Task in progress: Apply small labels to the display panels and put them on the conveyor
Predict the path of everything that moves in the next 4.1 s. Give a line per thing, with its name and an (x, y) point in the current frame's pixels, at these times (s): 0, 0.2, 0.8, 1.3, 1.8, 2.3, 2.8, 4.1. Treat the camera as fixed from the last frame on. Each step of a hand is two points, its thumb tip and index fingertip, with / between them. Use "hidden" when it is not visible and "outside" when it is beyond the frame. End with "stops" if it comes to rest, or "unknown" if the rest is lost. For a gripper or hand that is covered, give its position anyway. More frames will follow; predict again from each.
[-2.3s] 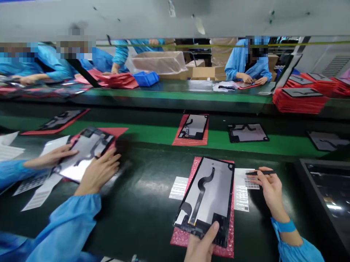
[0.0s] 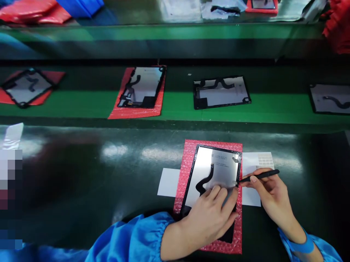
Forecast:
black tweezers: (259, 175) (260, 177) (260, 177) (288, 162) (282, 161) (281, 161) (280, 160) (214, 163)
left hand: (236, 214)/(237, 190) (237, 214)/(237, 190) (237, 213)/(237, 186) (236, 210)/(237, 184) (260, 209)/(256, 175) (249, 210)/(256, 174) (248, 209)/(255, 173) (213, 218)/(210, 194)
right hand: (251, 178)/(254, 174) (251, 177)/(254, 174) (249, 178)/(253, 175) (280, 164)/(282, 160) (274, 164)/(275, 160) (272, 163)/(274, 159) (272, 163)/(274, 160) (205, 164)/(212, 163)

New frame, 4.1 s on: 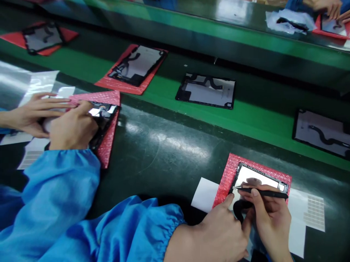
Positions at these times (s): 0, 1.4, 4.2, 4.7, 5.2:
black tweezers: (262, 192) (288, 200) hidden hidden hidden
display panel with black flex cable: (207, 90) (207, 90) (182, 55) (277, 65) outside
display panel with black flex cable: (324, 133) (324, 133) hidden (298, 135) hidden
left hand: (246, 251)/(243, 220) (219, 190)/(217, 189) (138, 31)/(137, 36) (250, 87)/(272, 69) outside
right hand: (253, 191)/(257, 189) (285, 198)/(282, 193) unknown

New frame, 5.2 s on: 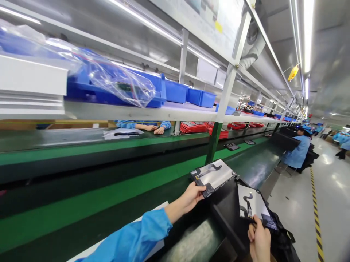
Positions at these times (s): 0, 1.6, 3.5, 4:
left hand: (206, 185)/(205, 180) outside/(124, 260) unknown

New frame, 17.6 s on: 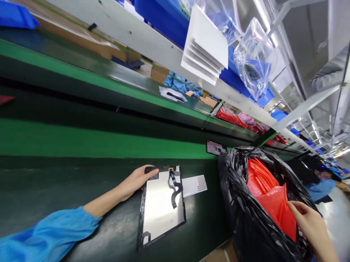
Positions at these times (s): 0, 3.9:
black plastic trash bag: (262, 207) outside
display panel with black flex cable: (163, 205) (154, 182)
right hand: (287, 202)/(287, 207) outside/(250, 261)

